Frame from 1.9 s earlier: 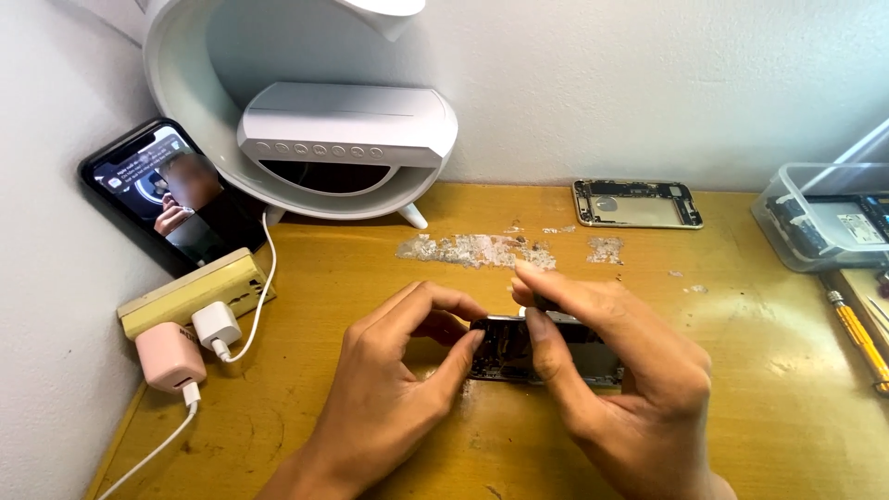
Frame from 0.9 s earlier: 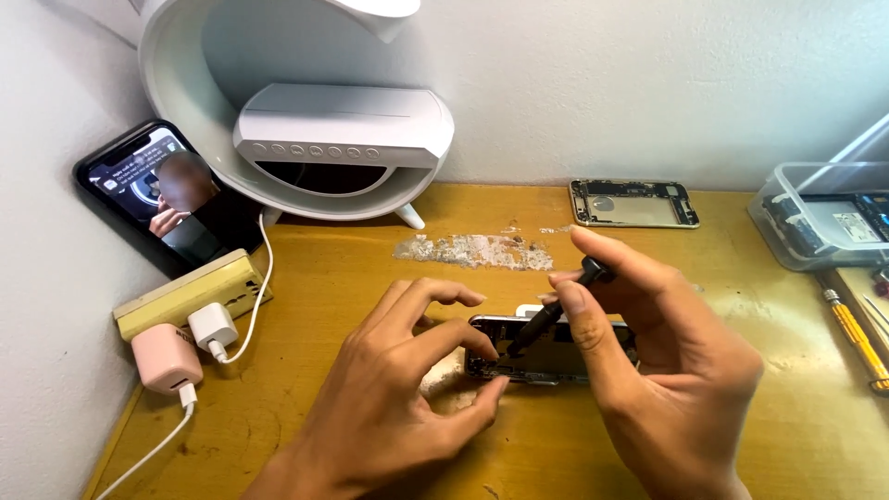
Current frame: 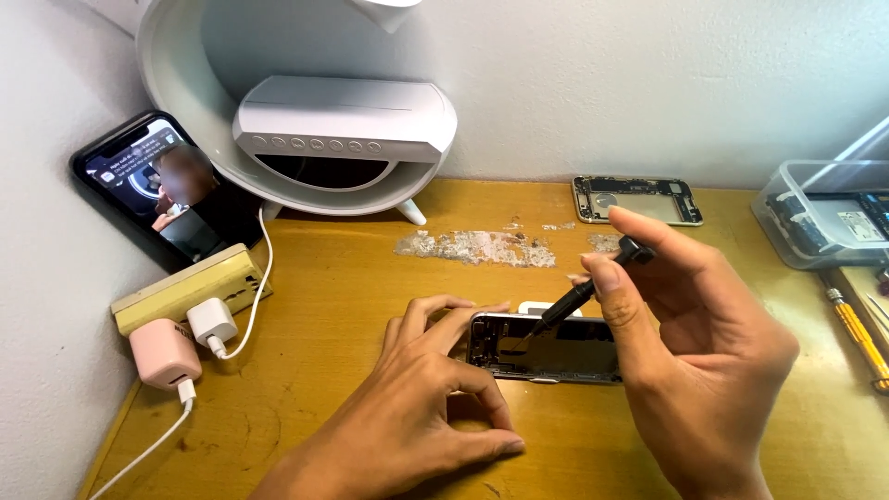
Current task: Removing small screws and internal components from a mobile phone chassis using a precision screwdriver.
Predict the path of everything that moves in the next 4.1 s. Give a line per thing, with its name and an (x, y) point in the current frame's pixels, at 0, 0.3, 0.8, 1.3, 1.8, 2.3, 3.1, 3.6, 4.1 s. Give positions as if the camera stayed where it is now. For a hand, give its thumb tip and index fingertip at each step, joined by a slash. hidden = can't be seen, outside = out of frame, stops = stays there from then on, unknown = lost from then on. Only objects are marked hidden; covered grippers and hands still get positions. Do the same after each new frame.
black precision screwdriver: (581, 294) (581, 295) (613, 282) (561, 319) (546, 321) stops
left hand: (520, 458)/(504, 437) (525, 456)/(503, 434) (520, 458)/(496, 423) (468, 330)/(451, 320) (474, 327)/(454, 322) (479, 351)/(468, 340) (492, 370)/(465, 383) (485, 367)/(468, 376) (439, 379)/(465, 387)
right hand: (594, 266)/(620, 212) (594, 267)/(620, 213) (636, 243)/(656, 198) (563, 295)/(589, 251) (542, 306)/(561, 269) (551, 297)/(573, 257) (561, 290)/(580, 251) (560, 289)/(576, 251) (554, 292)/(570, 254)

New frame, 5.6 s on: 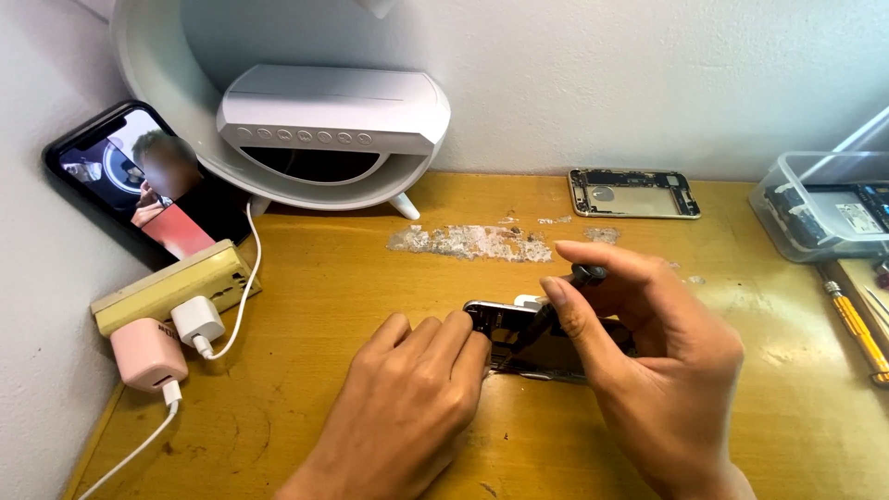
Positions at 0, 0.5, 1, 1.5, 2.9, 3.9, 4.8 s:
open phone chassis with logic board: (549, 343) (547, 341) (547, 340) (547, 341) (548, 340) (550, 341) (486, 229)
black precision screwdriver: (547, 315) (548, 315) (543, 315) (544, 315) (551, 312) (633, 313) (633, 295)
small white plastic stand: (533, 303) (533, 303) (533, 303) (533, 303) (533, 303) (533, 303) (540, 327)
left hand: (447, 369)/(462, 376) (471, 355)/(450, 364) (478, 359)/(455, 368) (479, 352)/(460, 370) (477, 353)/(459, 376) (443, 302)/(430, 287) (386, 246)/(396, 240)
right hand: (551, 291)/(567, 251) (554, 291)/(572, 252) (548, 294)/(568, 258) (546, 296)/(567, 258) (555, 289)/(577, 250) (646, 237)/(647, 210) (565, 356)/(553, 272)

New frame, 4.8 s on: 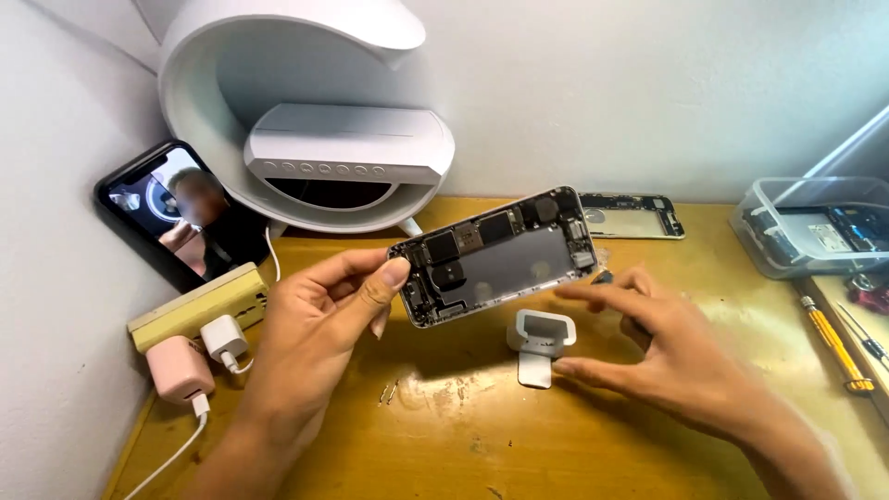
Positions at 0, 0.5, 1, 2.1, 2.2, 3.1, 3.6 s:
open phone chassis with logic board: (493, 257) (464, 260) (520, 338) (537, 360) stops
black precision screwdriver: (625, 314) (596, 225) (682, 201) (534, 336) (533, 337) (499, 360) (506, 360)
small white plastic stand: (540, 343) (545, 220) (526, 221) stops
left hand: (402, 270)/(409, 264) (395, 274)/(403, 265) (463, 319)/(456, 310) (500, 406)/(483, 318) (486, 398)/(482, 307) (488, 383)/(492, 326) (491, 384)/(499, 309)
right hand: (563, 371)/(551, 292) (553, 238)/(541, 208) (661, 191)/(643, 131) (504, 349)/(555, 288) (502, 350)/(552, 291) (478, 363)/(502, 337) (475, 357)/(514, 317)

